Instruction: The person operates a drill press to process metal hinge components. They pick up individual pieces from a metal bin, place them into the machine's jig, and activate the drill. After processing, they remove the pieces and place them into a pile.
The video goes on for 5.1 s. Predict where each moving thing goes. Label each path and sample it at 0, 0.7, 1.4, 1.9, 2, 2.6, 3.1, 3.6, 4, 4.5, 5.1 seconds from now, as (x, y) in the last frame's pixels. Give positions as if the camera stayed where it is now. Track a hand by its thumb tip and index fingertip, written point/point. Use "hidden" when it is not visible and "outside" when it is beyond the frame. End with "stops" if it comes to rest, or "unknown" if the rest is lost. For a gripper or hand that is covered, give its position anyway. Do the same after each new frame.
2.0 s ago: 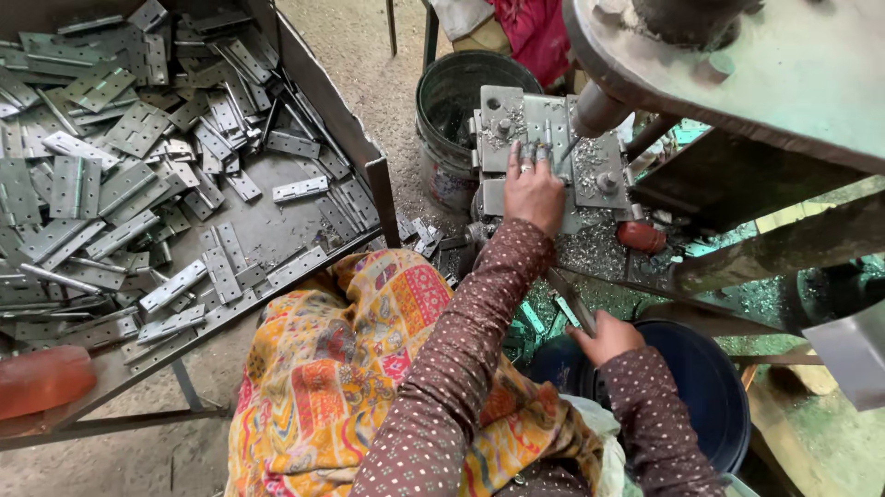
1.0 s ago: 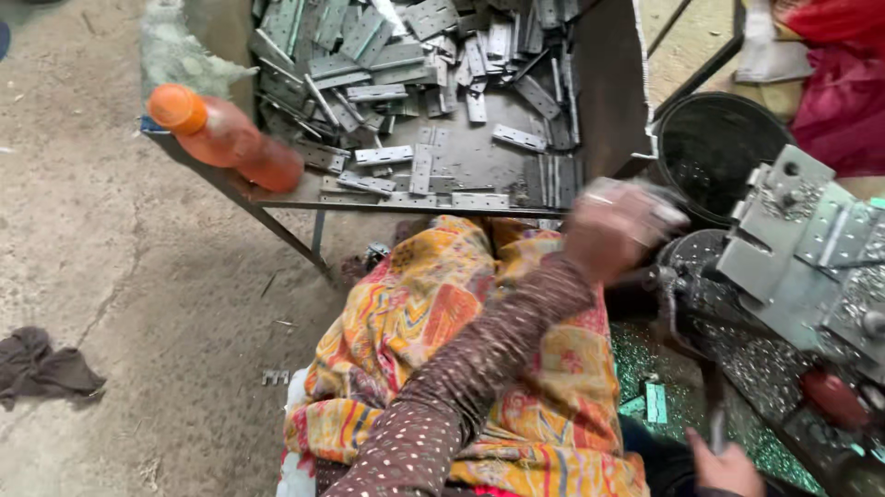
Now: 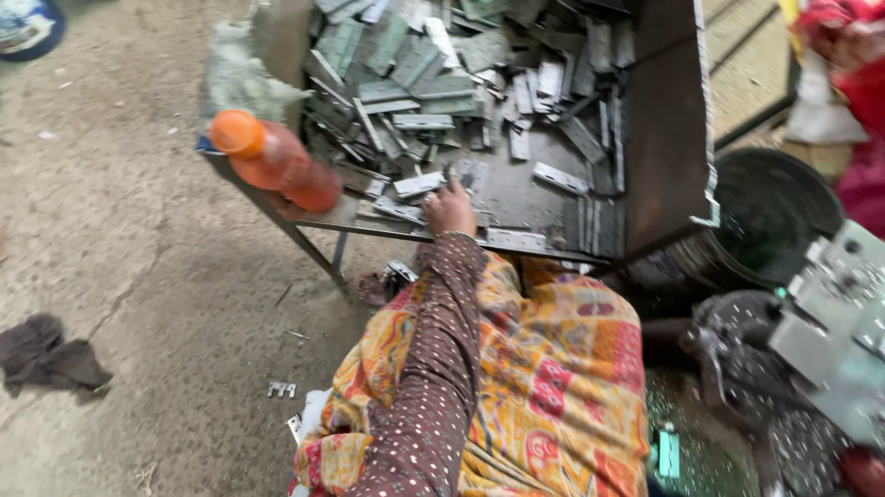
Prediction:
steel drill feed lever: (767, 469) (757, 467) (752, 461) (750, 452) (745, 455) (749, 459) (749, 459) (746, 461) (747, 461) (765, 458) (762, 456)
perforated steel hinge: (454, 186) (450, 186) (721, 240) (836, 336) (825, 341) (833, 337) (854, 309) (789, 317) (812, 329) (815, 322) (843, 354)
perforated steel hinge: (419, 184) (426, 186) (498, 195) stops
left hand: (454, 194)/(450, 181) (455, 185)/(446, 184) (728, 255)/(738, 221) (809, 368)/(827, 329) (800, 370)/(812, 325) (815, 346)/(803, 317) (828, 312)/(836, 299) (762, 313)/(765, 309) (796, 316)/(765, 275) (793, 340)/(763, 296) (854, 408)/(829, 329)
right hand: (673, 413)/(701, 427) (739, 493)/outside (734, 481)/outside (729, 470)/(754, 487) (726, 471)/(752, 487) (729, 473)/(756, 491) (729, 474)/(755, 496) (727, 478)/outside (726, 477)/(751, 496) (744, 476)/outside (745, 475)/outside

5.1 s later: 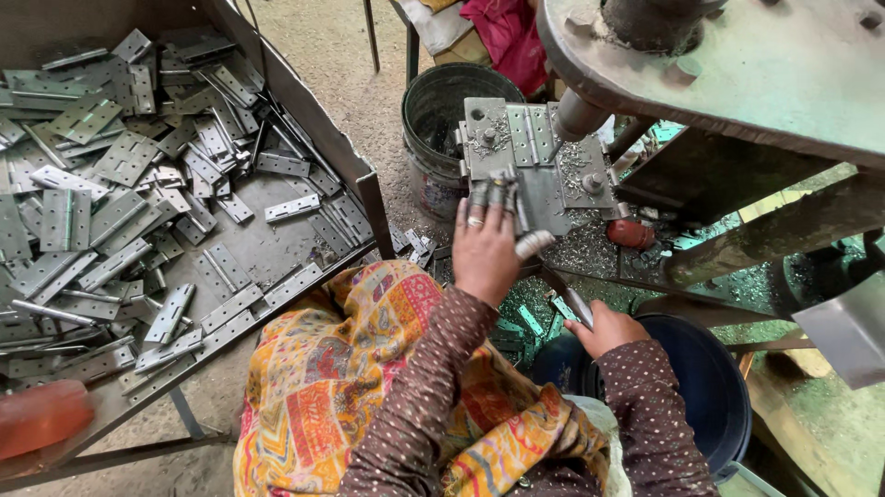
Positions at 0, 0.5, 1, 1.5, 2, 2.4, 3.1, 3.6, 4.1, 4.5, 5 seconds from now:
steel drill feed lever: (570, 298) (573, 299) (573, 310) (572, 303) (556, 316) (555, 311) (557, 309) (552, 309) (552, 312) (568, 308) (569, 302)
perforated steel hinge: (531, 135) (531, 135) (531, 135) (531, 135) (536, 120) (530, 104) hidden hidden hidden hidden hidden
perforated steel hinge: (517, 207) (534, 188) (538, 181) (539, 183) (541, 176) (538, 158) (527, 147) (534, 140) (533, 129) (545, 227) (509, 179)
left hand: (548, 238)/(505, 195) (564, 211)/(528, 186) (579, 267)/(582, 267) (546, 215)/(534, 195) (542, 216)/(535, 202) (535, 195)/(530, 180) (529, 192)/(522, 183) (531, 190)/(526, 177) (532, 185)/(523, 194) (545, 258)/(537, 237) (538, 204)/(534, 184)
right hand: (569, 322)/(596, 320) (568, 321)/(596, 316) (561, 339)/(572, 328) (564, 327)/(592, 326) (551, 334)/(568, 331) (555, 331)/(574, 325) (555, 331)/(575, 332) (548, 333)/(567, 331) (548, 337)/(568, 330) (562, 328)/(589, 326) (564, 328)/(592, 328)

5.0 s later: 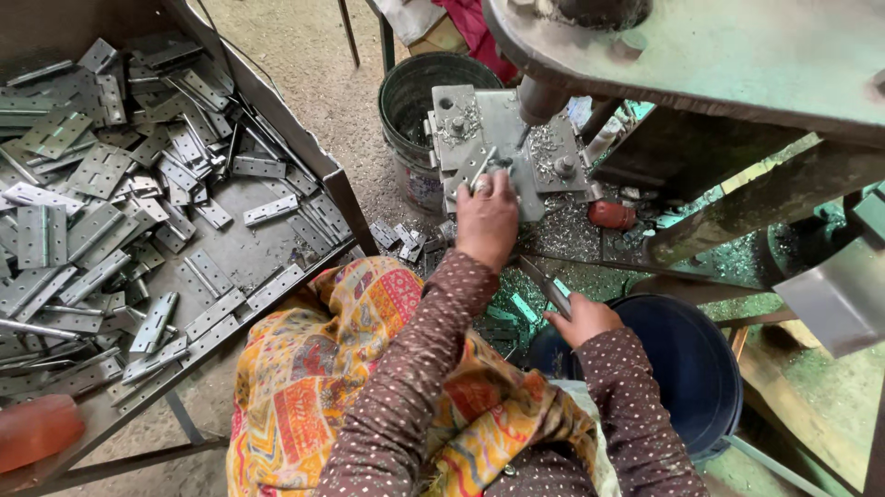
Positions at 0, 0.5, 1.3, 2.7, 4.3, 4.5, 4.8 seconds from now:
steel drill feed lever: (550, 290) (552, 292) (546, 304) (547, 296) hidden (577, 289) (576, 289)
perforated steel hinge: (478, 170) (511, 187) (512, 172) (503, 142) hidden (510, 135) (510, 135)
perforated steel hinge: (153, 323) (153, 323) (153, 323) (153, 323) (127, 339) (121, 345) (168, 299)
left hand: (510, 193)/(504, 173) (536, 218)/(508, 195) (511, 209)/(506, 189) (514, 188)/(501, 183) (150, 340)/(141, 336) (158, 340)/(153, 336) (201, 298)/(199, 293)

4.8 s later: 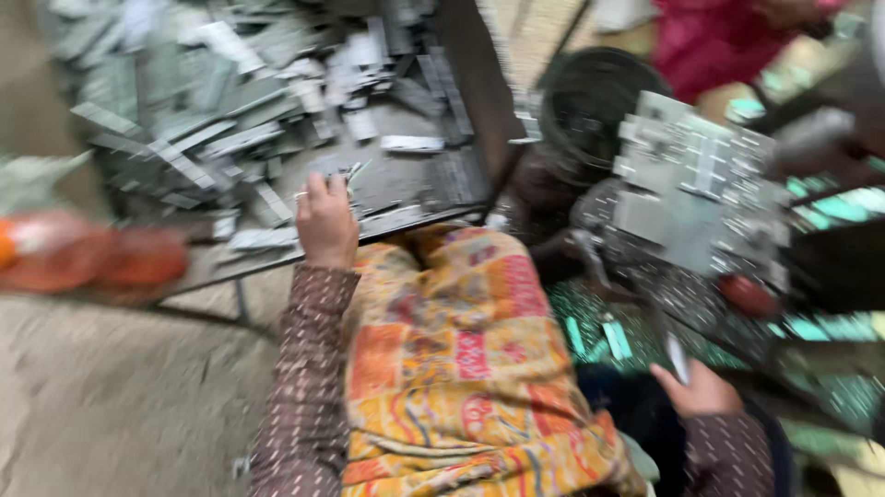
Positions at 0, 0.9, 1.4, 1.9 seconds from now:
steel drill feed lever: (671, 345) (662, 335) (621, 349) (623, 350)
perforated steel hinge: (711, 164) (711, 164) (704, 151) (706, 136)
perforated steel hinge: (339, 184) (723, 237) (723, 217) (726, 201)
left hand: (341, 193)/(341, 187) (691, 270)/(670, 238) (675, 242)/(670, 224) (677, 224)/(669, 215)
right hand: (654, 369)/(677, 373) (646, 355)/(673, 370) (605, 364)/(617, 370) (613, 366)/(630, 370)

